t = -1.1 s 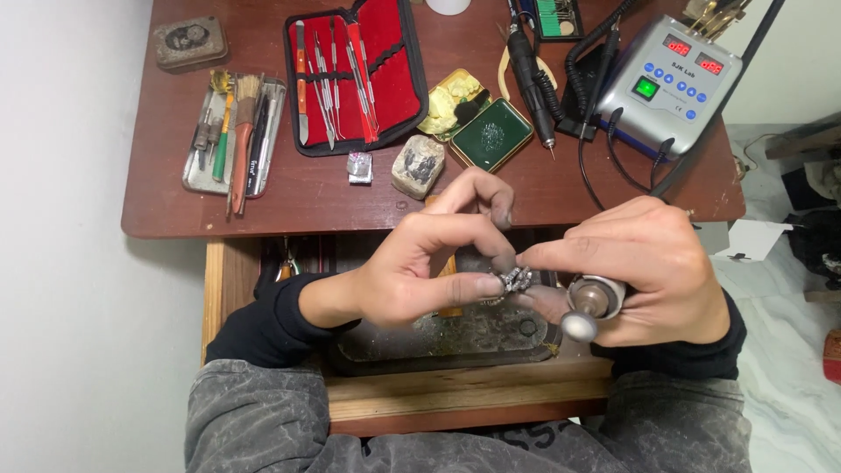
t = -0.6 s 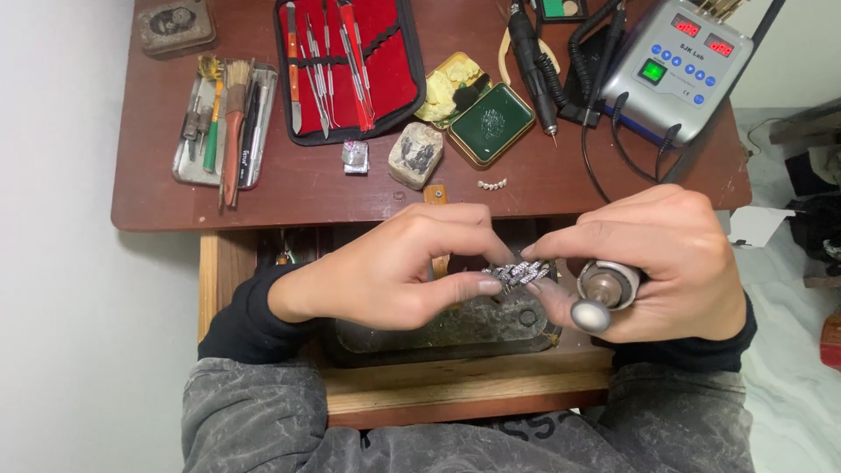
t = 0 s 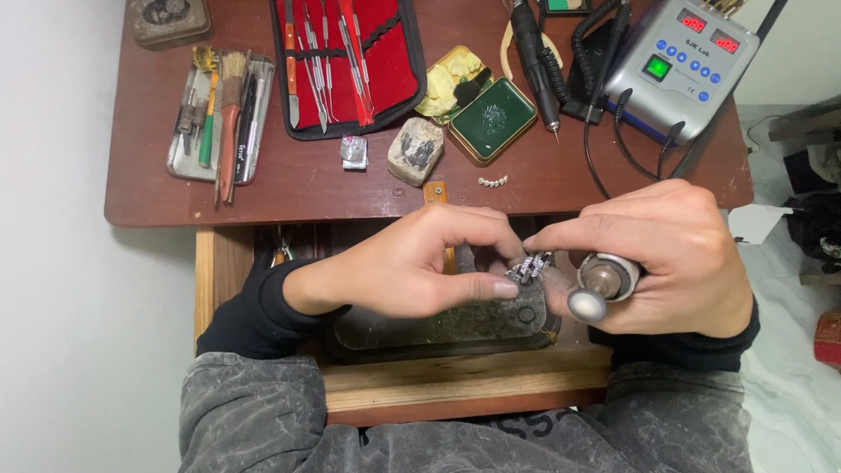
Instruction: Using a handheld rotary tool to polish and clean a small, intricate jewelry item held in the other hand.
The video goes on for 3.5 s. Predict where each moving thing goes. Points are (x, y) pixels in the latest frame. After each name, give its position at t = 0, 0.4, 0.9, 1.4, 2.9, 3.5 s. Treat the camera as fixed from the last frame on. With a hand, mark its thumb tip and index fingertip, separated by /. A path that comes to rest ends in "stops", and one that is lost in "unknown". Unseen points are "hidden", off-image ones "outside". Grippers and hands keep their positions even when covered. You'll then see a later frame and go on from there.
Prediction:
ornate silver ring: (528, 269) (528, 266) (518, 241) (406, 147) (461, 194) (508, 256)
silver rotary polishing handpiece: (603, 279) (619, 276) (624, 256) (487, 134) (579, 126) (562, 243)
left hand: (517, 291)/(516, 279) (514, 284)/(528, 270) (503, 259)/(517, 244) (402, 179)/(411, 160) (451, 215)/(459, 202) (502, 266)/(511, 255)
right hand: (534, 269)/(537, 247) (536, 268)/(543, 241) (538, 240)/(548, 217) (474, 151)/(484, 137) (545, 162)/(553, 111) (478, 321)/(560, 232)

